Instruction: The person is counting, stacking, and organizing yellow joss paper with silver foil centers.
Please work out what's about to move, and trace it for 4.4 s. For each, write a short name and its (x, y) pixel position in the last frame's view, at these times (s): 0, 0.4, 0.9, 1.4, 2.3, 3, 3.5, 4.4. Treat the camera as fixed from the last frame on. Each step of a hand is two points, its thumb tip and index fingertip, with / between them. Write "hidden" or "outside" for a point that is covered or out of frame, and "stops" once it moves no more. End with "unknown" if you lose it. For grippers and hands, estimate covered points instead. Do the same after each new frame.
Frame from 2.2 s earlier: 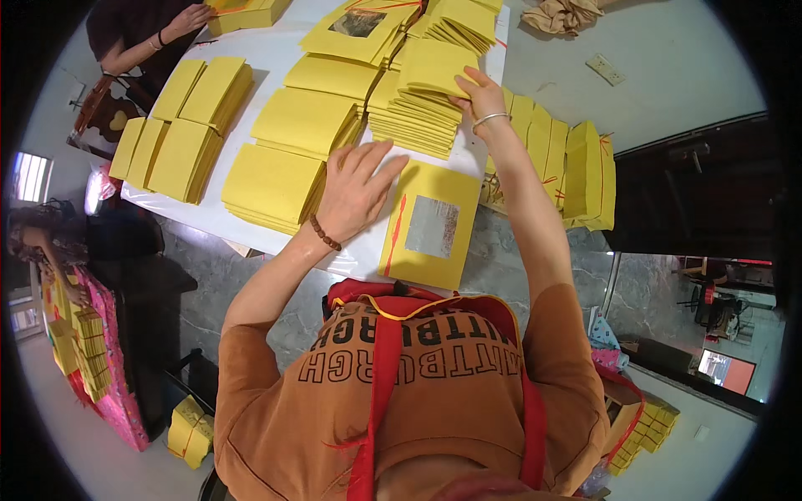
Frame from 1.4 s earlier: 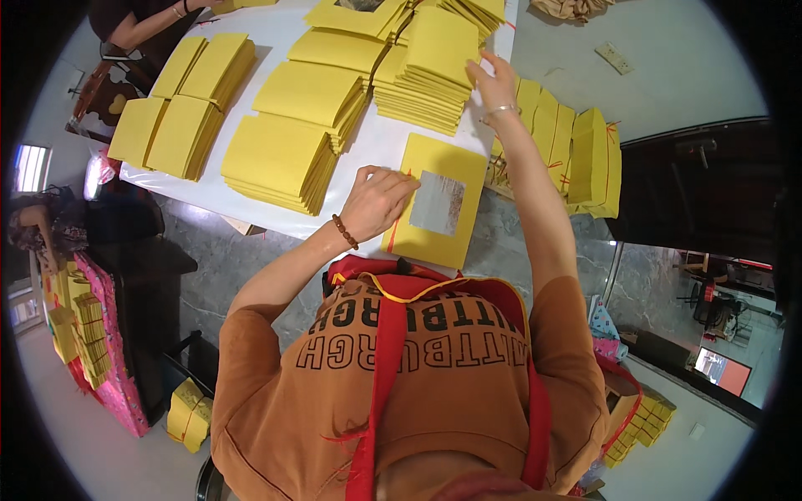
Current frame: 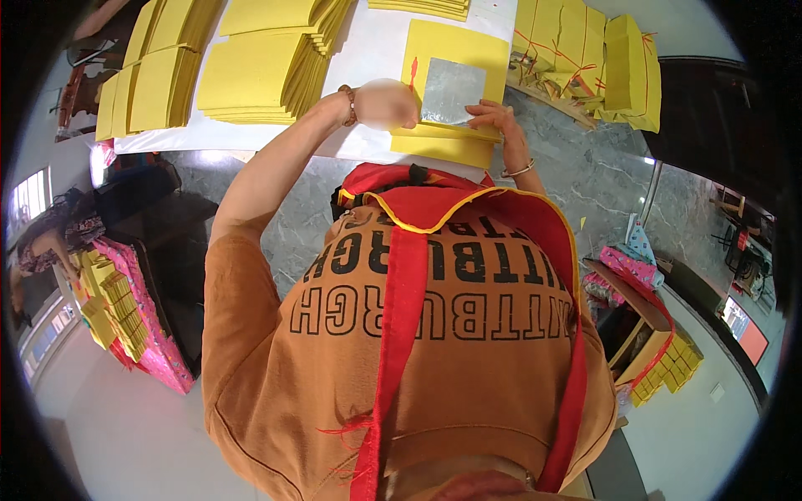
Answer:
left hand: (413, 126)/(409, 124) (411, 116)/(406, 122) (400, 116)/(403, 125) (425, 141)/(445, 118) (416, 109)/(419, 102) (390, 124)/(408, 106) (403, 114)/(399, 116) (403, 102)/(401, 110)
right hand: (508, 113)/(473, 121) (472, 141)/(473, 112) (474, 136)/(470, 116) (478, 127)/(472, 115) (487, 125)/(484, 106) (487, 146)/(478, 132) (481, 129)/(478, 123) (482, 113)/(487, 100)

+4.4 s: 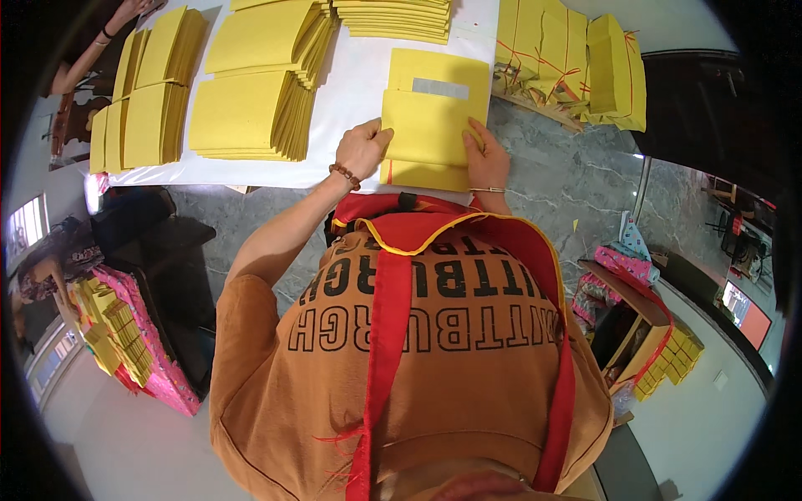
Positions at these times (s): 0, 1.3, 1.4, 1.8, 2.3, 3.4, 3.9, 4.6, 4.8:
yellow joss paper bundle with silver foil: (429, 129) (430, 131) (432, 130) (433, 131) (447, 134) outside outside hidden hidden
left hand: (390, 130)/(388, 137) (415, 117)/(420, 95) (428, 135)/(431, 101) (430, 170)/(439, 125) (436, 150)/(454, 124) (375, 110)/(384, 87) (394, 134)/(406, 115) (404, 180)/(413, 159) (406, 165)/(408, 157)
right hand: (468, 135)/(473, 121) (409, 156)/(425, 120) (410, 155)/(422, 120) (446, 148)/(466, 117) (480, 121)/(485, 99) outside outside (457, 139)/(457, 126) (460, 137)/(459, 130)

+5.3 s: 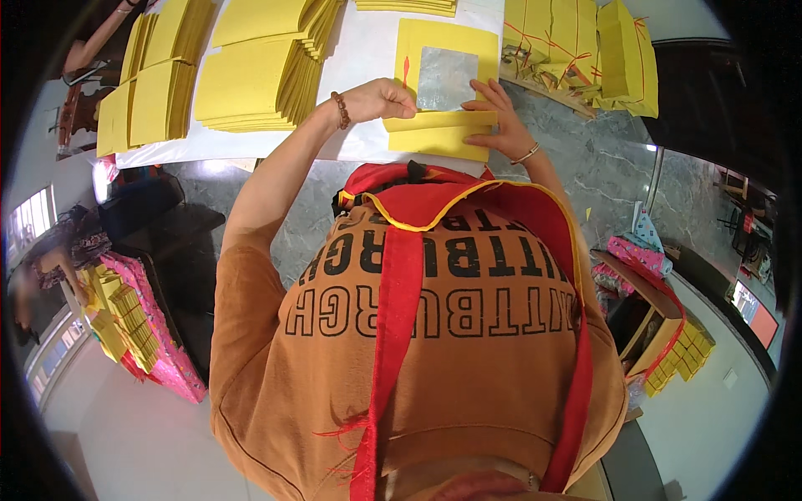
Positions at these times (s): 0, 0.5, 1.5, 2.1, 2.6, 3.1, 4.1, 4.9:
yellow joss paper bundle with silver foil: (446, 86) (445, 83) (446, 86) (445, 83) (449, 84) (446, 86) (445, 81) (442, 106)
left hand: (414, 115)/(415, 117) (412, 116)/(416, 122) (413, 146)/(429, 127) (410, 96)/(408, 103) (411, 113)/(454, 104) (402, 152)/(436, 123) (420, 107)/(410, 60) (393, 136)/(409, 116)
right hand: (469, 143)/(465, 109) (471, 129)/(465, 106) (475, 125)/(469, 100) (477, 118)/(476, 88) (481, 108)/(476, 90) (479, 111)/(476, 93) (482, 110)/(480, 90) (467, 147)/(469, 133)

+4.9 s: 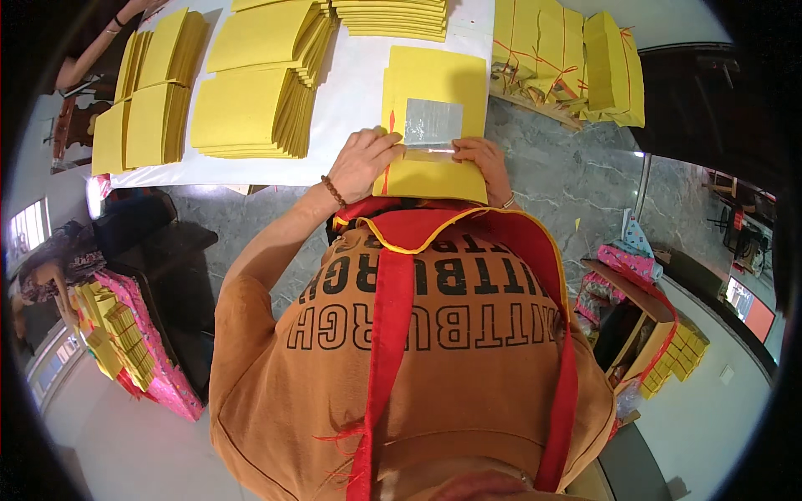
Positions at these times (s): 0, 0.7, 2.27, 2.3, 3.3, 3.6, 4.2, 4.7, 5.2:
yellow joss paper bundle with silver foil: (432, 135) (437, 107) (431, 104) (431, 103) (432, 105) (432, 110) (421, 105) (464, 91) outside
left hand: (385, 163)/(400, 143) (401, 101)/(385, 116) (427, 113)/(422, 82) (441, 118)/(441, 85) (417, 91)/(417, 67) (435, 128)/(439, 88) (431, 135)/(439, 108) (455, 97)/(483, 72) outside
right hand: (457, 172)/(459, 158) (469, 122)/(480, 107) (466, 114)/(474, 103) (466, 114)/(474, 103) (412, 129)/(425, 92) (426, 129)/(436, 92) (451, 111)/(453, 85) (510, 86)/(498, 59) outside

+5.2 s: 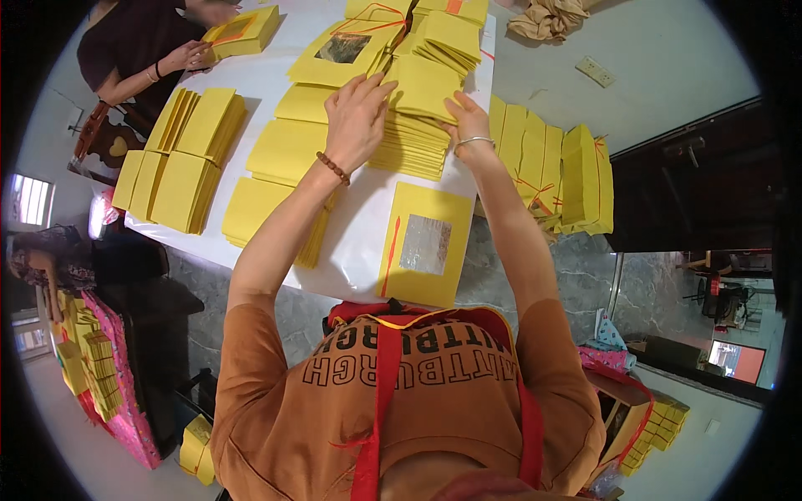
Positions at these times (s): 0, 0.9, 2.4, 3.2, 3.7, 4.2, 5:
left hand: (384, 107)/(394, 83) (403, 129)/(403, 112) (384, 290)/(391, 280) (388, 261)/(390, 264) (387, 264)/(389, 267) (393, 264)/(422, 252) (394, 261)/(401, 256)
right hand: (446, 100)/(455, 93) (400, 108)/(399, 95) (445, 263)/(440, 261) (451, 265)/(445, 253) (443, 272)/(439, 258) (446, 266)/(444, 253) (455, 261)/(452, 247)

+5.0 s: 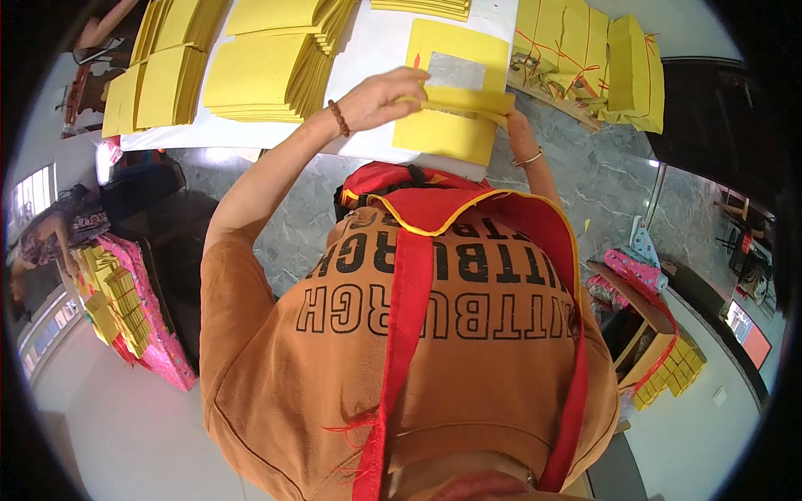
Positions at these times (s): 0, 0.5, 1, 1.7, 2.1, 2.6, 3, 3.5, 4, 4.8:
yellow joss paper bundle with silver foil: (456, 86) (453, 87) (452, 86) (454, 86) (452, 102) (449, 103) (445, 103) stops
left hand: (412, 107)/(421, 102) (407, 149)/(432, 128) (405, 136)/(416, 125) (417, 106)/(407, 62) (399, 122)/(419, 106) (402, 124)/(403, 120) (405, 107)/(402, 112) (406, 103)/(399, 95) (463, 126)/(472, 99) (446, 122)/(448, 88)
right hand: (490, 115)/(486, 100) (480, 121)/(473, 105) (481, 122)/(474, 104) (484, 114)/(479, 104) (491, 138)/(482, 122) (476, 142)/(475, 131) (479, 117)/(486, 99) (476, 117)/(485, 99) (477, 116)/(483, 99) (426, 127)/(438, 94)

